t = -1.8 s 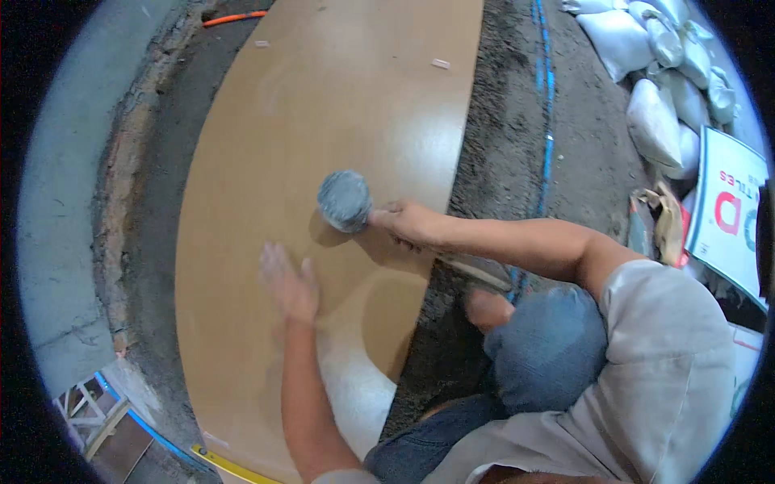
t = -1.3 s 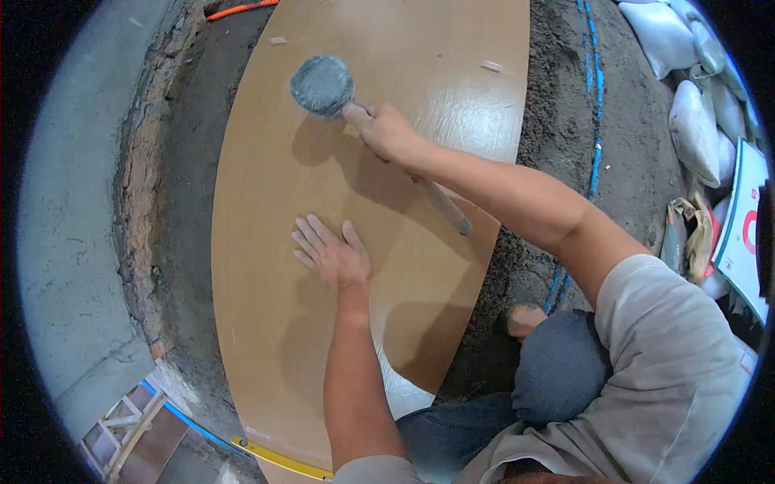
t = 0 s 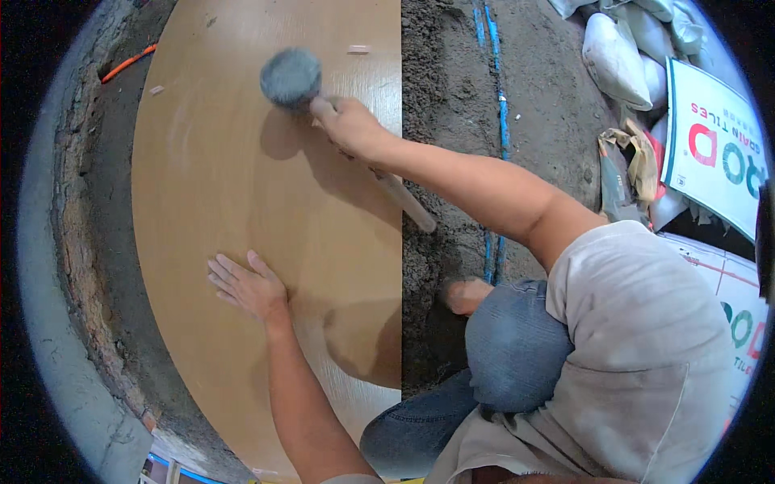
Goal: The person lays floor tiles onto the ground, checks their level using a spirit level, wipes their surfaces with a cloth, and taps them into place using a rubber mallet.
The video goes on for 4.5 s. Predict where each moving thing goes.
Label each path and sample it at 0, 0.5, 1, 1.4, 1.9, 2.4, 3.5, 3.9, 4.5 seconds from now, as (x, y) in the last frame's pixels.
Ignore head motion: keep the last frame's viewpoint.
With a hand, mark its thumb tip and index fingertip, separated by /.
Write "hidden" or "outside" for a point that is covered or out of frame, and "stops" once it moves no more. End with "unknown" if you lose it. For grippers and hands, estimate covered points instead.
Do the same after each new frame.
rubber mallet with wooden handle: (302, 90) (321, 104) (339, 113) (333, 132) (339, 223) (327, 321) (291, 428) (254, 444) (251, 427)
right hand: (312, 92)/(316, 107) (332, 115)/(334, 131) (350, 121)/(351, 136) (351, 142)/(355, 158) (363, 231)/(362, 232) (346, 326)/(346, 312) (303, 432)/(310, 420) (260, 441)/(273, 433) (266, 427)/(275, 415)

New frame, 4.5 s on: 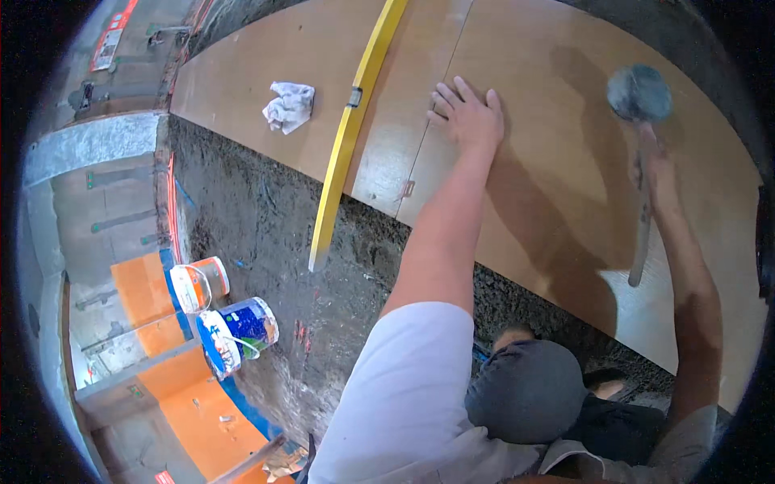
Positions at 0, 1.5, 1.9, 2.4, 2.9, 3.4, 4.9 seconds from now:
rubber mallet with wooden handle: (641, 106) (683, 299) (714, 321) (754, 307) (744, 303) (736, 306) hidden
left hand: (490, 95)/(452, 80) (584, 313)/(613, 290) (584, 301)/(616, 276) (715, 258)/(732, 236) (704, 258)/(722, 234) unknown
right hand: (636, 129)/(630, 147) (677, 318)/(668, 311) (708, 335)/(697, 324) (751, 314)/(741, 306) (743, 312)/(736, 306) (735, 317)/(731, 314) unknown

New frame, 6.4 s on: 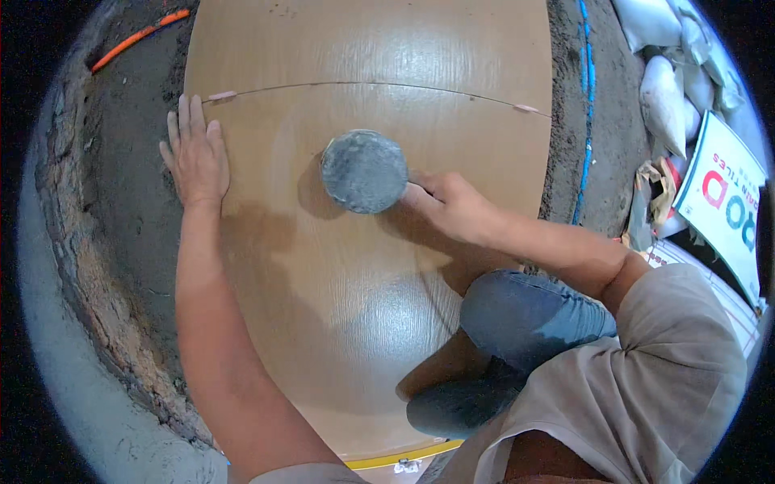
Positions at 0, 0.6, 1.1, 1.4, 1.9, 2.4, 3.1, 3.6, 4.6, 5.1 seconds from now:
rubber mallet with wooden handle: (377, 177) (424, 185) (376, 185) (360, 204) (368, 206) (354, 178) (352, 173) (421, 182) (424, 355) (373, 381)
right hand: (411, 197)/(402, 189) (439, 203)/(429, 193) (399, 205)/(388, 193) (380, 215)/(370, 205) (382, 227)/(374, 213) (374, 210)/(374, 199) (415, 224)/(403, 221) (468, 236)/(457, 234) (444, 387)/(449, 377) (403, 413)/(403, 402)

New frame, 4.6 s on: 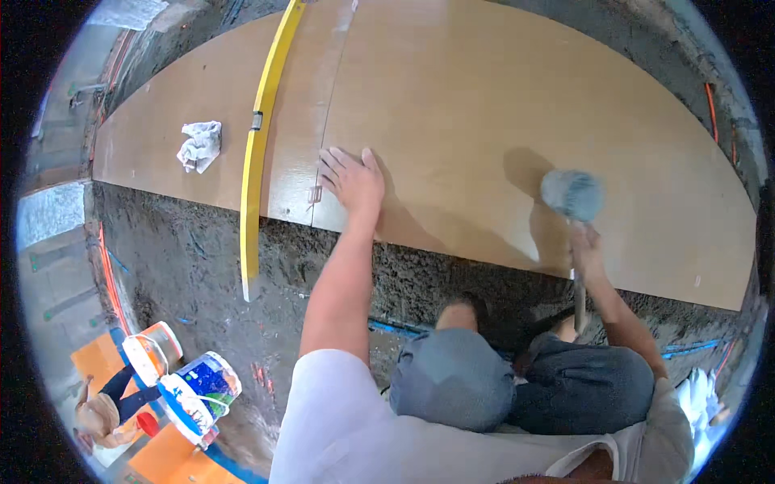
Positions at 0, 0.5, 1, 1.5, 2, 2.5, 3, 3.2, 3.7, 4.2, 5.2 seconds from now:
rubber mallet with wooden handle: (574, 203) (557, 128) (568, 124) (600, 132) (599, 155) (605, 189) (631, 201) (629, 181) (597, 109) stops
white cloth rag: (200, 145) (200, 145) (200, 145) (200, 145) (200, 145) (200, 145) (194, 149) (196, 155) (215, 55) (438, 52) (436, 85)
left hand: (367, 153)/(330, 151) (360, 120)/(327, 115) (354, 121)/(327, 112) (385, 93)/(362, 77) (443, 62)/(418, 48) (436, 77)/(415, 61) (214, 162)/(190, 171) (223, 157)/(204, 159) (197, 86)/(190, 83) (348, 22)/(343, 14) (326, 16)/(330, 13)
right hand: (579, 217)/(572, 227) (560, 145)/(552, 152) (578, 137)/(569, 149) (609, 145)/(599, 151) (594, 170)/(597, 173) (591, 202)/(597, 189) (619, 225)/(628, 216) (623, 215)/(629, 211) (617, 185)/(625, 170) (452, 79)/(454, 46) (453, 110)/(448, 85)

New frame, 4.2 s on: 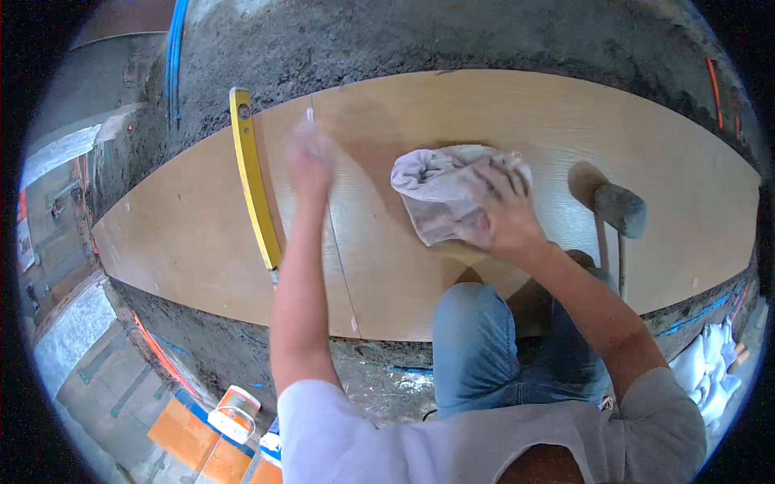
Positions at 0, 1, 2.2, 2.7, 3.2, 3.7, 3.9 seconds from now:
white cloth rag: (451, 190) (446, 189) (500, 99) (610, 112) (672, 128) (707, 135) (705, 121)
thin white guide string: hidden (344, 94) (407, 68) (491, 79) (539, 93) (540, 102) (544, 97)
left hand: (326, 140)/(315, 126) (290, 109)/(293, 102) (319, 86)/(301, 74) (364, 84)/(331, 77) (340, 88)/(310, 82) (344, 86)/(313, 84) (351, 79)/(321, 78)
right hand: (470, 220)/(467, 179) (470, 218)/(461, 194) (517, 112)/(495, 73) (617, 130)/(608, 90) (674, 138)/(672, 108) (708, 147)/(711, 146) (707, 125)/(702, 122)

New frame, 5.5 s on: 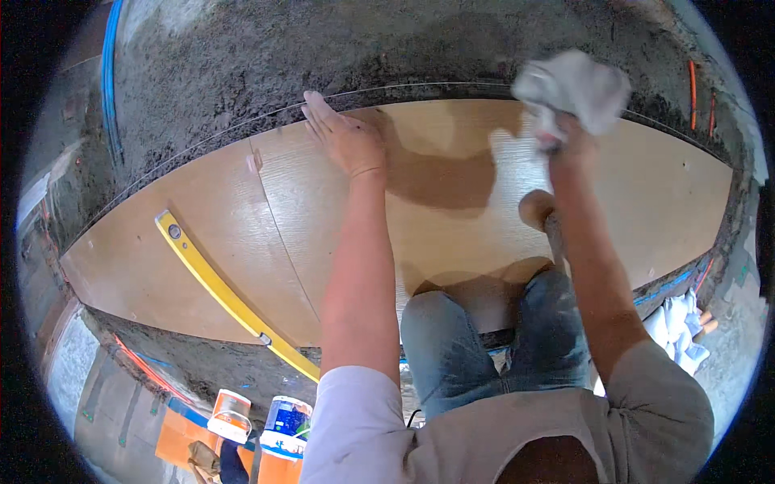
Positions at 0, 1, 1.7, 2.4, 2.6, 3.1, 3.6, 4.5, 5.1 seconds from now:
white cloth rag: (569, 94) (339, 159) (455, 129) (648, 137) (667, 162) (667, 144) (662, 172) (580, 177) (634, 247)
thin white guide string: (375, 87) (319, 100) (335, 107) (569, 84) (565, 95) (571, 86) (565, 97) (544, 89) hidden
left hand: (344, 114)/(313, 94) (244, 142)/(219, 127) (228, 144)/(202, 139) (474, 87)/(444, 60) (466, 95)/(435, 69) (461, 92)/(431, 71) (468, 96)/(440, 72) (499, 98)/(480, 71) (366, 307)/(339, 299)
right hand: (563, 115)/(557, 112) (328, 155)/(308, 127) (426, 148)/(420, 103) (641, 136)/(650, 111) (667, 168)/(683, 160) (674, 141)/(682, 143) (665, 163)/(676, 163) (579, 195)/(581, 168) (560, 277)/(566, 252)

